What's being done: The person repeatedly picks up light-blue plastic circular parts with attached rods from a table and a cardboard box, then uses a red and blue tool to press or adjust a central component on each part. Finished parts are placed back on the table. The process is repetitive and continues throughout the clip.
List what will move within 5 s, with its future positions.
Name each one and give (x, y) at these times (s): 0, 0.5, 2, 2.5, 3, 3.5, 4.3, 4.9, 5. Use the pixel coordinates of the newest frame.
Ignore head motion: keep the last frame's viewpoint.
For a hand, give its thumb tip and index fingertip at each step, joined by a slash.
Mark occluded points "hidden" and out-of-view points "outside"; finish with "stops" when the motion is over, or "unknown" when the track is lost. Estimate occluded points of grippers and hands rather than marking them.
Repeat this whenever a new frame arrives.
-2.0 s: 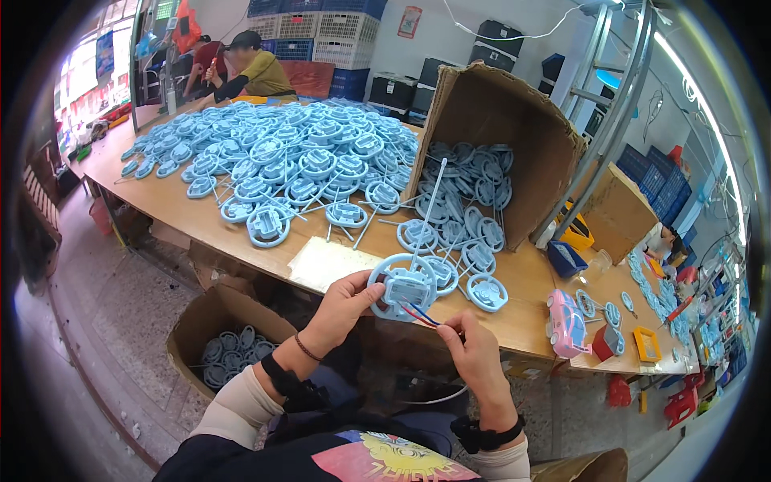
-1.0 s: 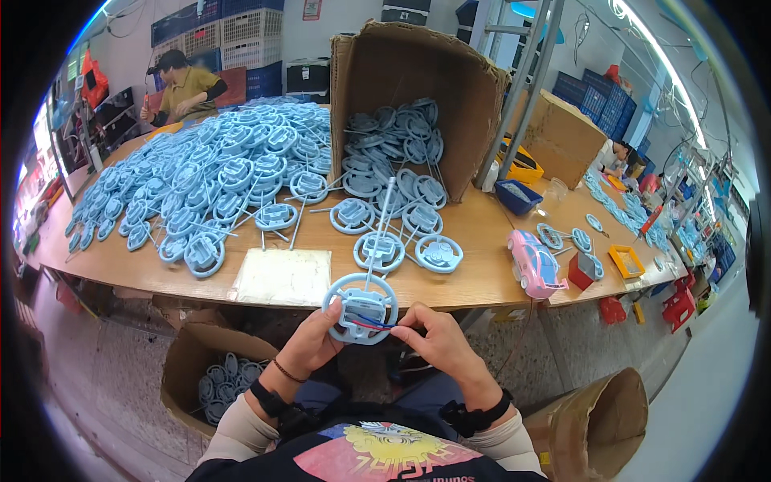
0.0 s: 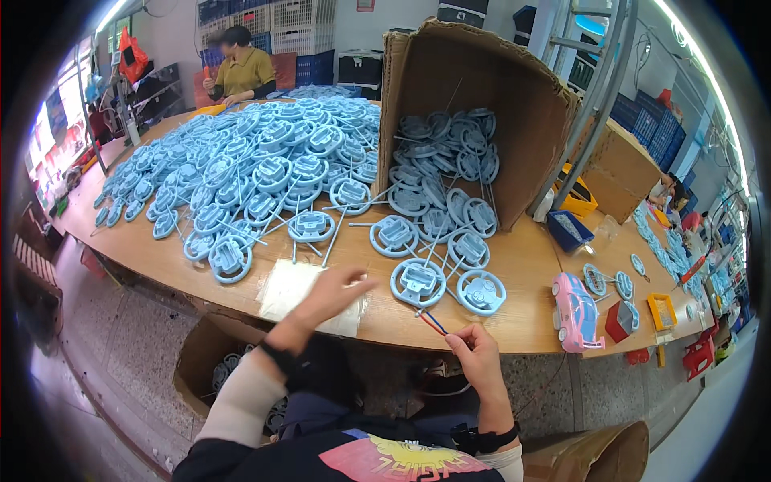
red and blue wire probe tool: (434, 323) (448, 308) (394, 337) (392, 339) (421, 319) (445, 307) (447, 313) (411, 326) (413, 327)
light-blue toy steering wheel with rod: (418, 282) (401, 293) (391, 317) (390, 320) (218, 381) hidden hidden hidden hidden
light-blue toy steering wheel with rod: (394, 236) (394, 236) (394, 236) (394, 236) (394, 236) (398, 242) (356, 278) (404, 310) (406, 311)
left hand: (365, 285)/(356, 276) (411, 281)/(395, 264) (358, 309)/(370, 304) (357, 308)/(383, 309) (217, 334)/(218, 314) (406, 245)/(402, 224) (359, 255)/(349, 260) (379, 296)/(388, 296) (381, 297)/(390, 297)
right hand: (446, 338)/(452, 339) (458, 320)/(462, 322) (415, 348)/(424, 345) (410, 352)/(418, 349) (435, 330)/(442, 330) (453, 317)/(459, 324) (450, 319)/(455, 324) (432, 337)/(440, 337) (433, 338)/(441, 338)

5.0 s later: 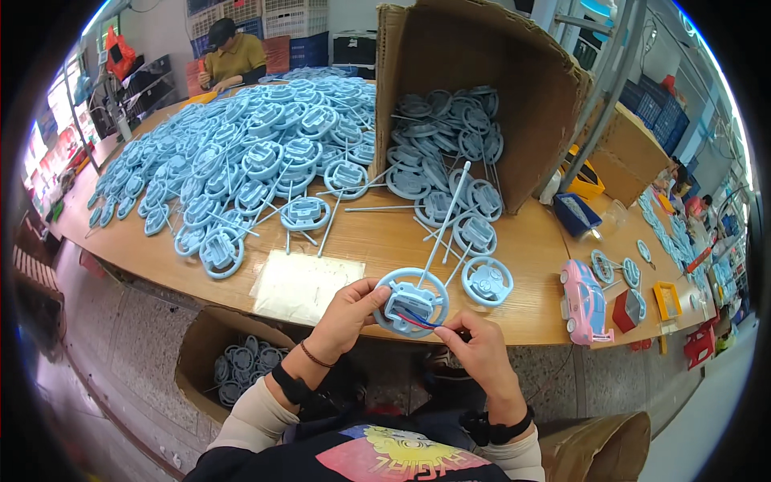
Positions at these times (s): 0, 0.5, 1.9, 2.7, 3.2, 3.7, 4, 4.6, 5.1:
red and blue wire probe tool: (418, 319) (417, 331) (434, 330) (408, 340) (425, 304) (475, 251) (457, 261) (474, 290) (430, 299)
light-blue toy steering wheel with rod: (485, 281) (485, 281) (404, 310) (397, 325) (290, 321) hidden hidden hidden hidden
light-blue toy steering wheel with rod: (473, 234) (473, 234) (473, 234) (473, 234) (473, 234) (475, 237) (459, 257) (424, 312) (387, 288)
left hand: (384, 287)/(393, 286) (383, 293)/(406, 299) (372, 302)/(388, 299) (372, 311)/(394, 313) (266, 303)/(280, 296) (232, 353)/(224, 342) (330, 355)/(332, 335) (453, 355)/(435, 295) (383, 289)/(383, 268)
right hand: (440, 332)/(448, 331) (437, 345)/(445, 345) (454, 340)/(460, 336) (433, 348)/(441, 345) (430, 327)/(433, 317) (476, 253)/(485, 248) (450, 266)/(468, 253) (454, 312)/(449, 300) (443, 313)/(442, 311)

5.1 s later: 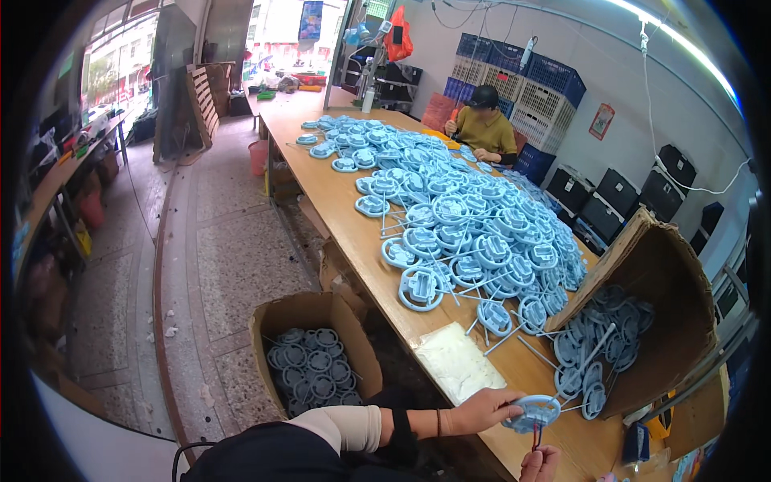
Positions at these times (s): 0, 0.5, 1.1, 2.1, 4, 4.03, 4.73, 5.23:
red and blue wire probe tool: (537, 437) (508, 433) (505, 437) (493, 444) (544, 451) stops
light-blue toy steering wheel with rod: (530, 413) (512, 409) (522, 423) (519, 434) hidden hidden hidden hidden
left hand: (520, 411)/(528, 399) (498, 395)/(502, 393) (502, 403)/(506, 400) (489, 406)/(495, 415) (544, 395)/(547, 392) (553, 389)/(557, 386) (576, 384)/(584, 380) (533, 387)/(538, 380)
right hand: (538, 451)/(536, 450) (518, 447)/(523, 450) (513, 453)/(518, 455) (502, 459)/(507, 459) (537, 465)/(538, 465) stops

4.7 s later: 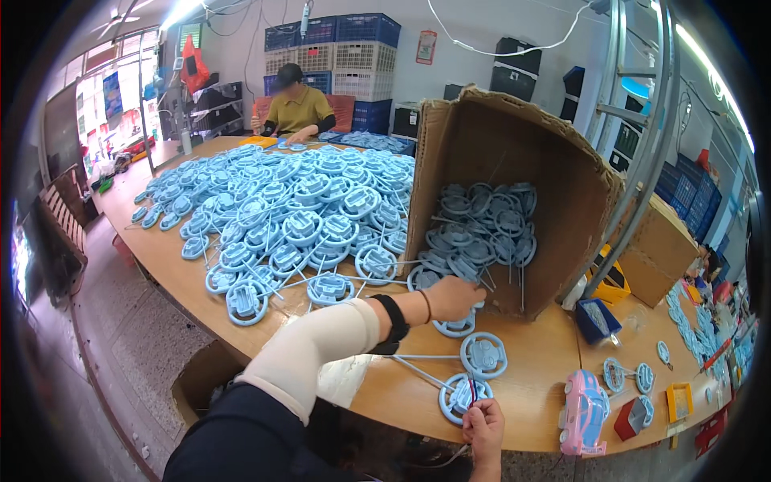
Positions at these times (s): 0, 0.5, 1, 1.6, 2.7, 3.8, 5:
red and blue wire probe tool: (472, 390) (468, 390) (456, 392) (447, 401) (409, 421) (459, 401) (368, 441)
light-blue toy steering wheel with rod: (465, 399) (465, 399) (465, 399) (465, 399) (465, 399) (464, 396) (351, 426)
light-blue toy steering wheel with rod: hidden (411, 344) (370, 345) (393, 363) (406, 402) (181, 383) hidden
left hand: (465, 305)/(473, 296) (403, 338)/(411, 326) (376, 332)/(371, 325) (364, 356)/(379, 351) (381, 389)/(394, 380) (177, 371)/(184, 367) (328, 424)/(342, 418)
right hand: (471, 406)/(473, 406) (468, 406)/(470, 406) (459, 405)/(462, 405) (453, 416)/(456, 416) (425, 435)/(432, 435) (451, 420)/(471, 401) (389, 451)/(401, 446)

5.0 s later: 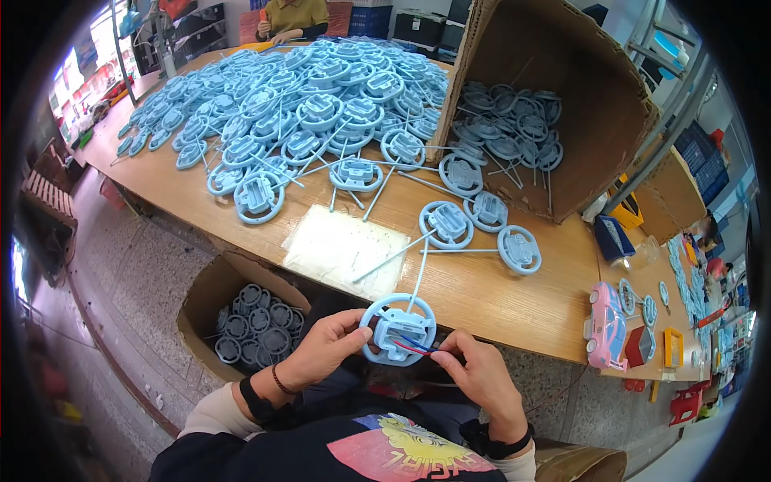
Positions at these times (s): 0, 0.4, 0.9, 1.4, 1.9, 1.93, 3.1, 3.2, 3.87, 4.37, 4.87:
red and blue wire probe tool: (413, 346) (414, 342) (414, 340) (423, 334) (449, 329) (453, 328) (508, 354) (518, 354) (454, 329) (446, 330) (439, 333)
light-blue toy steering wheel with rod: (398, 329) (406, 323) (406, 319) (241, 328) hidden hidden hidden hidden hidden hidden hidden
light-blue toy steering wheel with rod: (446, 225) (446, 225) (446, 225) (446, 225) (452, 227) (452, 227) (432, 347) (445, 345) (429, 283) (439, 308) (433, 314)
left hand: (369, 330)/(383, 321) (378, 320)/(393, 311) (377, 304)/(403, 308) (226, 296)/(232, 275) (452, 237)/(449, 206) (456, 236)/(452, 205) (398, 345)/(412, 330) (408, 356)/(425, 339) (402, 281)/(411, 277) (414, 296)/(422, 291) (404, 298)/(421, 295)
right hand: (438, 357)/(448, 350) (438, 355)/(449, 350) (431, 355)/(443, 351) (444, 349)/(450, 346) (464, 345)/(468, 343) (467, 344)/(470, 342) (483, 360)/(481, 353) (492, 362)/(490, 356) (473, 344)/(481, 346) (467, 344)/(476, 341) (461, 348)/(467, 345)

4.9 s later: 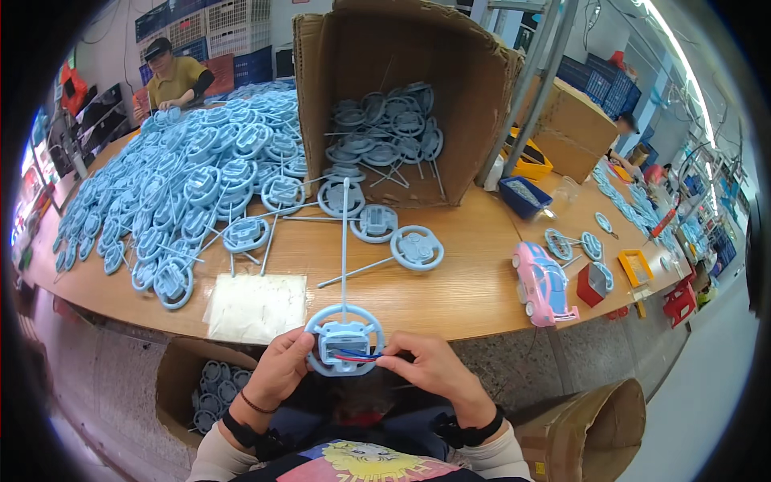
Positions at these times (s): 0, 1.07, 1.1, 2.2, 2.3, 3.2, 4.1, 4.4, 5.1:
red and blue wire probe tool: (355, 355) (406, 259) (406, 260) (350, 335) (355, 342) (376, 340) (444, 281) (446, 287) (368, 325)
light-blue toy steering wheel with rod: (417, 247) (421, 248) (420, 251) (328, 325) (334, 326) (196, 396) hidden hidden hidden
light-blue toy steering wheel with rod: (375, 223) (375, 223) (375, 223) (375, 223) (375, 223) (375, 223) (400, 261) (390, 314) (334, 309)
left hand: (310, 335)/(329, 326) (203, 391)/(198, 382) (212, 384)/(207, 375) (307, 321)/(319, 308) (311, 322)/(324, 310) (193, 380)/(191, 361) (407, 283)/(408, 269) (389, 335)/(400, 313) (317, 304)/(325, 298)
right hand: (381, 363)/(389, 358) (418, 272)/(427, 262) (418, 273)/(426, 264) (375, 343)/(388, 338) (377, 349)/(388, 342) (393, 349)/(401, 346) (436, 295)/(438, 291) (432, 299)/(428, 306) (386, 338)/(394, 327)

